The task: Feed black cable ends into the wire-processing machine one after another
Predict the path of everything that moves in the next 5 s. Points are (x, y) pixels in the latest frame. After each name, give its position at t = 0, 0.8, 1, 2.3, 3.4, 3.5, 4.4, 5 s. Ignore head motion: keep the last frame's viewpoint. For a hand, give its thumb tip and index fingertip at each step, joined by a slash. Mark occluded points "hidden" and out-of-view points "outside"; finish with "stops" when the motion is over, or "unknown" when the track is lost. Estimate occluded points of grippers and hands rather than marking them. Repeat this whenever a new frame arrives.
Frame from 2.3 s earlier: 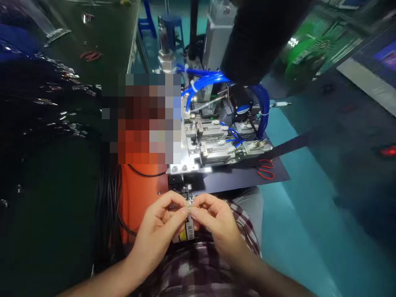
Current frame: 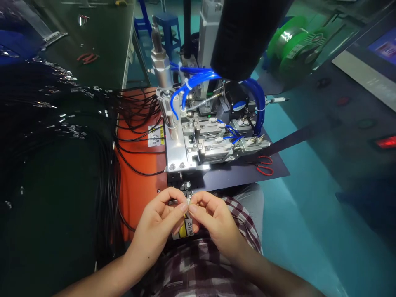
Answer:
black cable with stripped end: (186, 205) (187, 205) (189, 210) (186, 186) stops
left hand: (188, 202)/(186, 207) (189, 203)/(187, 210) (189, 209)/(189, 214) (173, 195)/(185, 185) stops
right hand: (188, 205)/(191, 211) (191, 204)/(194, 212) (192, 205)/(196, 213) (192, 181)/(197, 189) stops

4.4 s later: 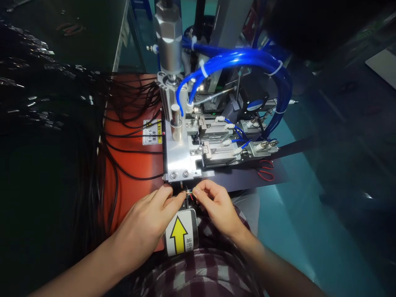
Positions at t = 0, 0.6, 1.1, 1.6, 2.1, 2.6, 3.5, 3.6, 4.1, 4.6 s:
right hand: (194, 189)/(198, 198) (195, 188)/(199, 199) (196, 189)/(199, 199) (197, 190)/(198, 199) (196, 191)/(197, 200) (193, 197)/(194, 202) (193, 190)/(193, 196) (193, 190)/(193, 197) (194, 189)/(191, 190) (191, 189)/(193, 194)

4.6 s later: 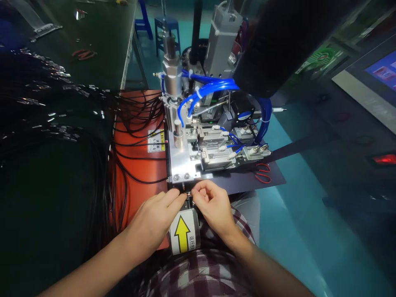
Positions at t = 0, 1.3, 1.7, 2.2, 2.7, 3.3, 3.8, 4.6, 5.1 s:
black cable with stripped end: (187, 195) (188, 195) (188, 195) (187, 195) (175, 197) (172, 196) (184, 194) (162, 198) (138, 184)
left hand: (176, 204)/(187, 198) (175, 205)/(188, 196) (176, 205)/(188, 197) (176, 204)/(186, 197) (152, 214)/(168, 200) (149, 215)/(166, 200) (177, 208)/(190, 196) (148, 224)/(155, 198) (151, 203)/(154, 183)
right hand: (193, 191)/(194, 195) (199, 192)/(194, 192) (203, 190)/(199, 193) (195, 190)/(197, 199) (194, 188)/(196, 198) (194, 189)/(196, 198) (195, 189)/(197, 199) (196, 187)/(195, 196) (207, 198)/(204, 206)

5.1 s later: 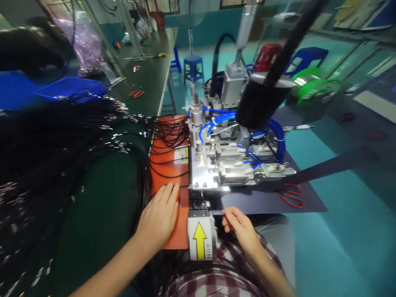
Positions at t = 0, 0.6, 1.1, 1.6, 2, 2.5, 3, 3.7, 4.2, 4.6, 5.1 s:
black cable with stripped end: hidden (146, 223) (191, 246) (198, 237) (208, 224) (210, 221) (209, 217) (208, 218) (210, 218) (205, 220) (209, 221)
left hand: (176, 204)/(180, 188) (147, 245)/(141, 258) (173, 242)/(186, 243) (196, 243)/(203, 252) (210, 227)/(214, 221) (212, 222)/(212, 228) (208, 217)/(213, 228) (208, 215)/(211, 227) (212, 218)/(211, 221) (205, 210)/(204, 221) (212, 220)/(209, 225)
right hand: (225, 208)/(223, 217) (245, 211)/(243, 220) (214, 266)/(207, 250) (203, 241)/(204, 236) (218, 222)/(215, 221) (216, 217)/(219, 224) (220, 209)/(218, 214) (212, 219)/(214, 222) (211, 223)/(213, 231) (207, 225)/(207, 235) (218, 214)/(216, 219)

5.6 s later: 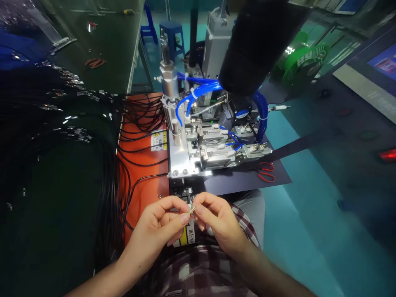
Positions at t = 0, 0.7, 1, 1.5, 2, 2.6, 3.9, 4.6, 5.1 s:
black cable with stripped end: (189, 213) (189, 214) (189, 211) (190, 207) (184, 196) (188, 191) (187, 191) (187, 191) (189, 212)
left hand: (190, 212)/(189, 216) (193, 214)/(189, 221) (195, 213)/(191, 218) (189, 209)/(191, 217) (177, 198)/(179, 200) (168, 199)/(185, 191) (170, 198)/(184, 191) (169, 199)/(184, 191) (190, 214)/(194, 212)
right hand: (194, 206)/(195, 214) (197, 203)/(194, 210) (194, 211)/(191, 213) (197, 204)/(198, 214) (198, 189)/(200, 196) (194, 188)/(196, 194) (196, 191)/(194, 189) (196, 187)/(197, 193) (197, 206)/(198, 213)

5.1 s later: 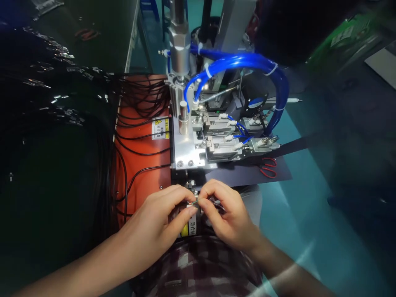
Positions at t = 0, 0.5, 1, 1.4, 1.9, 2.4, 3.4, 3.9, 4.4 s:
black cable with stripped end: (193, 205) (194, 204) (191, 203) (191, 202) (192, 199) (191, 200) (189, 185) (192, 183) (192, 183)
left hand: (194, 207)/(198, 205) (196, 203)/(192, 210) (193, 201)/(189, 208) (191, 198)/(188, 206) (192, 198)/(188, 202) (192, 196)/(188, 205) (178, 188)/(187, 187) (176, 190)/(190, 182) (176, 189)/(190, 182)
right hand: (202, 199)/(202, 206) (201, 201)/(201, 209) (195, 204)/(195, 205) (194, 202)/(195, 204) (195, 198)/(197, 207) (198, 199)/(197, 202) (198, 180)/(202, 187) stops

